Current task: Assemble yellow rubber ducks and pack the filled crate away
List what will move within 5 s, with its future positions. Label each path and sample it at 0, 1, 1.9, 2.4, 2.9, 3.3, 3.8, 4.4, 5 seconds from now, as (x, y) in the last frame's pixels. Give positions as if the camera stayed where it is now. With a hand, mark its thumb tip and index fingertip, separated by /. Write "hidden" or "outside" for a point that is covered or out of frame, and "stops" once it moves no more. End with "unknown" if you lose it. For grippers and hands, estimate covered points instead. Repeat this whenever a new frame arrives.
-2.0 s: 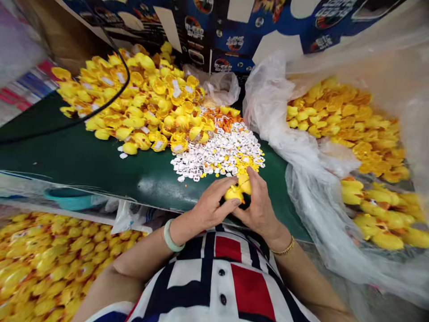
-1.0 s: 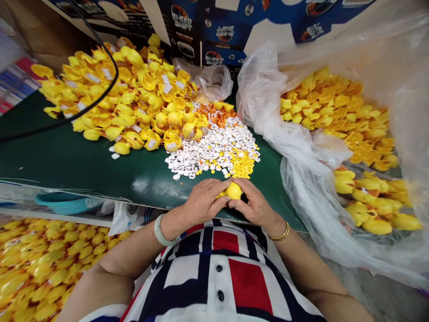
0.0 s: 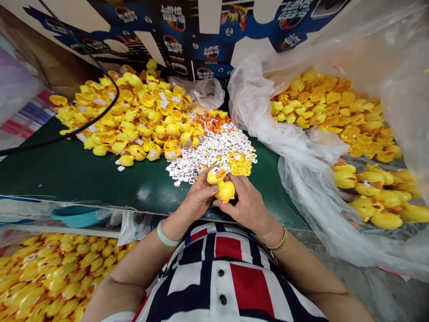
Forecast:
yellow toy duck: (223, 186) (221, 190) (213, 190) (140, 247) hidden hidden hidden hidden hidden
left hand: (221, 185)/(218, 167) (234, 202)/(229, 181) (215, 170)/(218, 170) (156, 238)/(166, 225) unknown
right hand: (215, 202)/(224, 176) (218, 203)/(219, 186) (217, 198)/(217, 189) (241, 177)/(237, 177) (222, 174)/(228, 176) (217, 177)/(217, 176) (222, 168)/(219, 167) (238, 148)/(235, 149) (237, 152)/(234, 153)

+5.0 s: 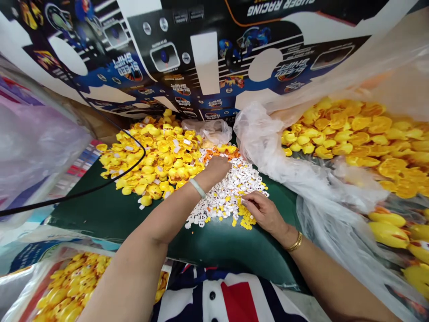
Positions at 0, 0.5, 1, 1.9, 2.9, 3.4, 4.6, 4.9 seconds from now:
yellow duck shell with white tab: hidden hidden hidden hidden (242, 213) (219, 217) (206, 219) (211, 217)
orange duck beak: hidden (230, 186) (240, 204) (246, 196) (242, 190) (238, 208) hidden hidden
white duck eye piece: (242, 199) (246, 196) (242, 198) (249, 192) (243, 185) (238, 204) hidden hidden
left hand: (225, 169)/(228, 171) (231, 180)/(231, 179) (239, 202)/(238, 198) (240, 185)/(241, 188) (238, 216)/(232, 195) (224, 213)/(229, 207) (208, 206)/(216, 195) (211, 201)/(219, 196)
right hand: (244, 202)/(241, 200) (248, 198)/(247, 196) (244, 199)/(244, 200) (247, 200)/(247, 190) (242, 189)/(240, 185) (237, 211)/(235, 202) (239, 225)/(235, 221) (232, 230)/(234, 229)

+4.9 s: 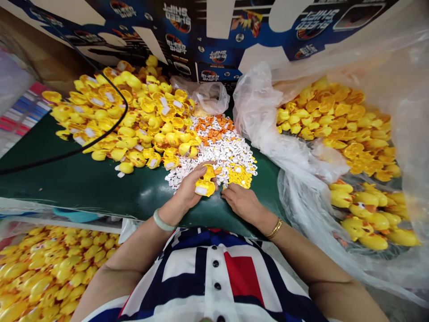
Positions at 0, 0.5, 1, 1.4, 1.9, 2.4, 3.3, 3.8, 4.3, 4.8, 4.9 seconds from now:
yellow duck shell with white tab: (206, 182) (212, 178) (218, 178) (222, 181) (223, 184) (224, 190) (225, 191) (220, 184) (220, 186) stops
plain yellow duck shell half: hidden hidden hidden hidden hidden hidden (264, 189) (253, 183) (229, 184) (223, 183) (223, 183)
left hand: (207, 167)/(214, 163) (211, 161)/(214, 161) (218, 162)/(219, 161) (224, 164)/(227, 162) (227, 170)/(232, 168) (229, 177)/(234, 173) (231, 179)/(234, 173) (224, 167)/(229, 166) (213, 160)/(234, 167) stops
right hand: (222, 197)/(224, 196) (223, 192)/(221, 190) (222, 196)/(220, 193) (288, 135)/(283, 136) (273, 131)/(274, 128) (267, 134)/(270, 121) (248, 174)/(259, 167) (259, 200)/(251, 181) (230, 197)/(221, 182) (221, 197)/(215, 181) (221, 199)/(214, 180)

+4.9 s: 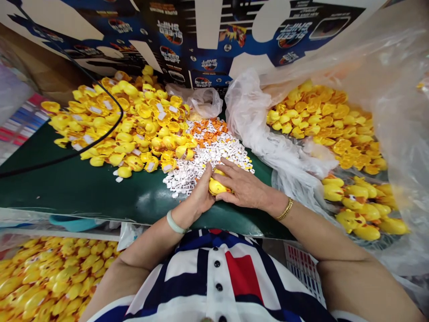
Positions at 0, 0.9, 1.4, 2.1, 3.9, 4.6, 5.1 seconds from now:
yellow duck shell with white tab: (216, 187) (219, 189) (222, 189) (208, 183) hidden hidden hidden
plain yellow duck shell half: (219, 182) (222, 181) (224, 185) (210, 184) hidden hidden hidden
orange duck beak: hidden hidden hidden hidden hidden (187, 188) (160, 211)
left hand: (210, 162)/(227, 166) (226, 183)/(228, 170) (226, 195)/(224, 176) (206, 164)/(209, 162) (108, 228)/(106, 233) (187, 193)/(186, 184) (160, 213)/(159, 208)
right hand: (218, 198)/(210, 180) (224, 197)/(225, 164) (221, 191)/(222, 180) (209, 196)/(212, 172) (209, 143)/(210, 142) (187, 188)/(187, 188) (177, 195)/(175, 198)

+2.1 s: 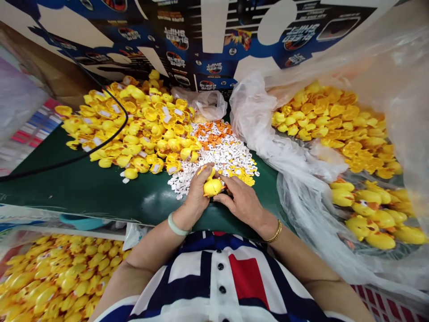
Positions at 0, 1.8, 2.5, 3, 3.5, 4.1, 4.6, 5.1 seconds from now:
orange duck beak: hidden hidden (191, 190) (164, 213) (184, 198) (198, 188) (202, 184) (209, 164)
white duck eye piece: hidden hidden hidden hidden (189, 194) (201, 185) (204, 179) (211, 161)
left hand: (210, 167)/(213, 165) (114, 228)/(112, 233) (191, 195)/(191, 186) (165, 215)/(164, 210) (184, 199)/(183, 193) (199, 189)/(198, 187) (176, 170)/(173, 167) (217, 200)/(210, 180)
right hand: (213, 198)/(216, 175) (213, 144)/(214, 144) (191, 190)/(191, 190) (181, 197)/(179, 199) (189, 193)/(189, 194) (202, 188)/(197, 184) (204, 187)/(202, 179) (208, 164)/(205, 160)

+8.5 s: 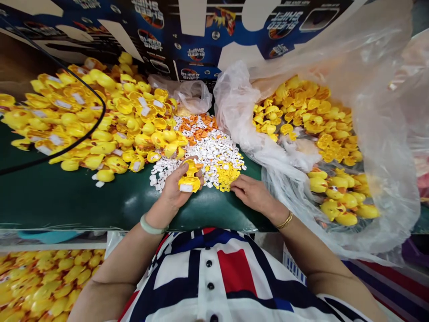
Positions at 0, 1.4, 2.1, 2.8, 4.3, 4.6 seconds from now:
yellow duck shell with white tab: (190, 179) (209, 181) (206, 178) (207, 189) (204, 193) (204, 197)
plain yellow duck shell half: hidden hidden (264, 174) (240, 186) (206, 186) (207, 194)
left hand: (189, 163)/(195, 160) (208, 163)/(211, 161) (204, 162)/(208, 161) (198, 166)/(214, 173) (209, 196)/(206, 172) (207, 206)/(205, 181)
right hand: (233, 187)/(230, 188) (251, 151)/(247, 153) (260, 171)/(262, 157) (237, 203)/(235, 183) (208, 199)/(206, 172) (204, 209)/(200, 187)

